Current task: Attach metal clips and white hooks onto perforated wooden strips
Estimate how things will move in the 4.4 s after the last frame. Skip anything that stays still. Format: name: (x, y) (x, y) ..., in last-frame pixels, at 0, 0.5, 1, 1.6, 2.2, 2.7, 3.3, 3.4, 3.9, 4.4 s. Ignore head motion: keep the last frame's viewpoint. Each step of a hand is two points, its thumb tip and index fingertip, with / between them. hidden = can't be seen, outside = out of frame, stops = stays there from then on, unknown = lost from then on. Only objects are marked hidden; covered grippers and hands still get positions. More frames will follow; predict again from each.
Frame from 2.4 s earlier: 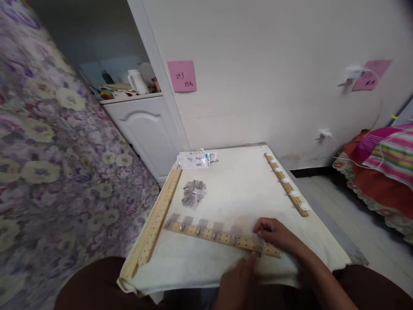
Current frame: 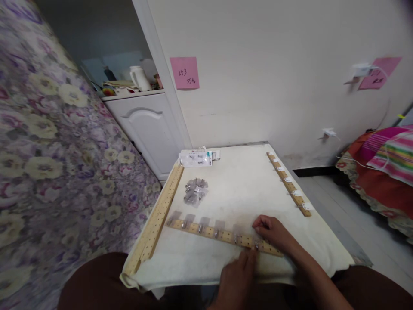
metal clip with clear backing: hidden hidden hidden hidden hidden (197, 193) (261, 215) (265, 215) (263, 215) (268, 222)
left hand: (247, 276)/(254, 248) (248, 279)/(255, 249) (248, 276)/(255, 248) (249, 277)/(255, 247) (192, 204)/(196, 205) (196, 198)/(197, 200) (257, 222)/(256, 225) (264, 225)/(262, 228) (258, 222)/(262, 227) (262, 233)/(266, 235)
right hand: (258, 231)/(256, 230) (258, 237)/(256, 231) (258, 241)/(256, 230) (262, 226)/(261, 222) (262, 220)/(262, 221) (261, 220)/(262, 222) (267, 212)/(261, 219) (268, 219)/(262, 221) (271, 225)/(264, 216) (272, 221)/(267, 215)

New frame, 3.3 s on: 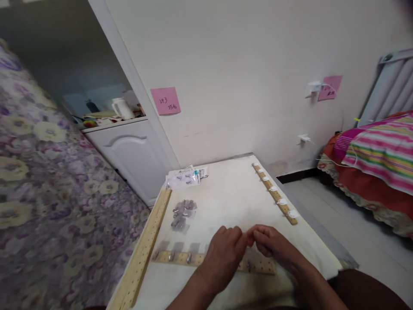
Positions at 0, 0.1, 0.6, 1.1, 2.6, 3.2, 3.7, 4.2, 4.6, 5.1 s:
metal clip with clear backing: (248, 235) (250, 234) (249, 234) (255, 242) (270, 262) stops
left hand: (244, 243)/(244, 247) (250, 246)/(250, 249) (244, 243)/(250, 248) (250, 255)/(255, 257) (262, 305)/(269, 277) (263, 305)/(270, 275) (263, 304)/(270, 275) stops
right hand: (252, 231)/(249, 239) (253, 238)/(250, 242) (257, 244)/(251, 235) (258, 240)/(255, 233) (268, 254)/(263, 252) (268, 252)/(263, 251) (267, 252)/(263, 250) (267, 253)/(263, 250) (268, 259)/(263, 250) (269, 262)/(264, 250)

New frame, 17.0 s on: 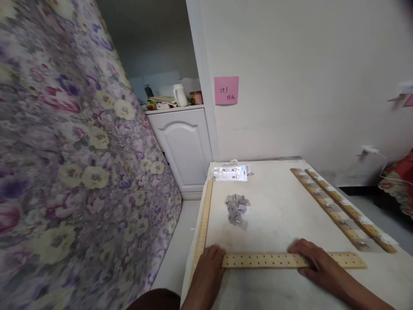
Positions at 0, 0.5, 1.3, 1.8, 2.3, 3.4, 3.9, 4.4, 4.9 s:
metal clip with clear backing: hidden (241, 222) (237, 228) (227, 250) (223, 250) (223, 264) stops
left hand: (219, 270)/(228, 255) (219, 275)/(228, 255) (222, 258)/(226, 248) (225, 252)/(230, 256) (218, 249)/(218, 248) (218, 288)/(221, 278) (221, 280)/(221, 268) (219, 270)/(221, 266) (219, 269)/(222, 267)
right hand: (305, 268)/(291, 258) (247, 225)/(243, 224) (240, 231)/(239, 234) (230, 252)/(231, 256) (228, 249)/(228, 245) (228, 251)/(218, 252) (227, 252)/(219, 250) (226, 251)/(219, 250) (226, 256)/(219, 251)

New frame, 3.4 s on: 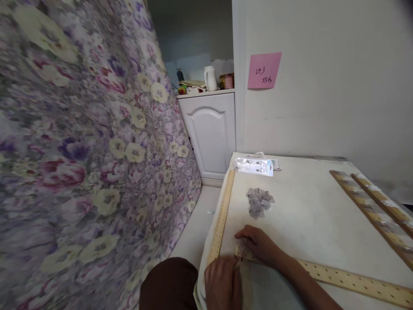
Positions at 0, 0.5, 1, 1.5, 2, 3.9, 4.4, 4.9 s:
perforated wooden strip: (320, 273) (320, 273) (320, 273) (320, 273) (320, 273) (301, 259) (298, 257) (298, 257)
metal clip with clear backing: (239, 250) (240, 250) (240, 249) (240, 250) (241, 252) (230, 228) stops
left hand: (235, 271)/(238, 263) (238, 264)/(238, 254) (237, 255)/(239, 252) stops
right hand: (246, 240)/(236, 238) (246, 240)/(237, 237) (245, 239)/(237, 237) (244, 244)/(237, 237) (242, 249)/(237, 238) (295, 262)/(285, 251) (275, 219)/(267, 214) (268, 212)/(263, 213)

